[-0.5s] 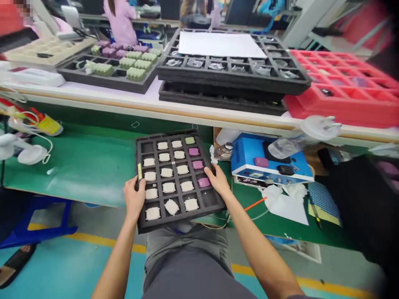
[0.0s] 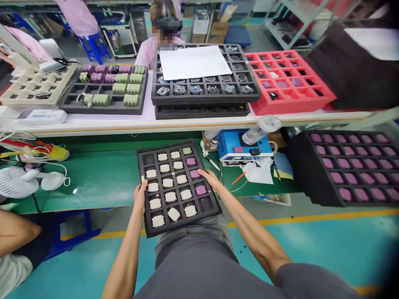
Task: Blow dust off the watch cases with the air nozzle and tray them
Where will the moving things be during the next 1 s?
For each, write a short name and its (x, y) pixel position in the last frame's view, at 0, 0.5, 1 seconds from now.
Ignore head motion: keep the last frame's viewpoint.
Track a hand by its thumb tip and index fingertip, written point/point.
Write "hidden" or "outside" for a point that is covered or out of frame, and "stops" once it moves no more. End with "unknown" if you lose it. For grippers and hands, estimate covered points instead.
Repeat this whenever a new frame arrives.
black foam tray of white, purple and green cases: (176, 187) (230, 213) (394, 178)
black foam tray of purple cases: (195, 139) (246, 140) hidden
left hand: (149, 180)/(148, 183) (199, 178)/(192, 173) outside/(378, 130)
right hand: (197, 170)/(198, 173) (299, 227)/(286, 217) outside

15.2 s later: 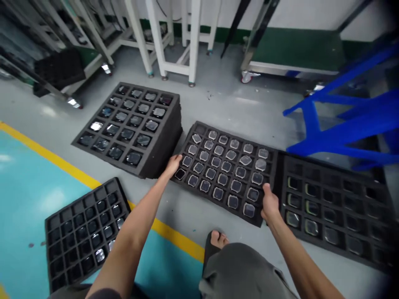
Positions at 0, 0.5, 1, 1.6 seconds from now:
large black foam tray of silver-rimmed watch cases: (223, 170) (221, 158) stops
black foam tray of green-rimmed watch cases: (334, 208) (334, 208) (343, 201) outside
left hand: (187, 153)/(185, 152) (190, 188)/(189, 175) (212, 193)/(211, 178) (211, 202)/(213, 190)
right hand: (267, 184)/(261, 189) (304, 209)/(321, 211) (335, 222)/(319, 218) outside

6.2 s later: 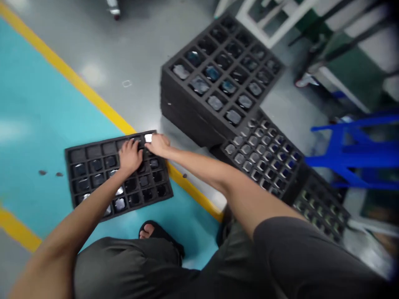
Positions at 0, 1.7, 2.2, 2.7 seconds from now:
black foam tray of green-rimmed watch cases: (321, 209) hidden (319, 200) (330, 209)
left hand: (139, 151)/(137, 143) (369, 252)/(356, 245) (297, 197)/(290, 194) (316, 203)/(300, 191)

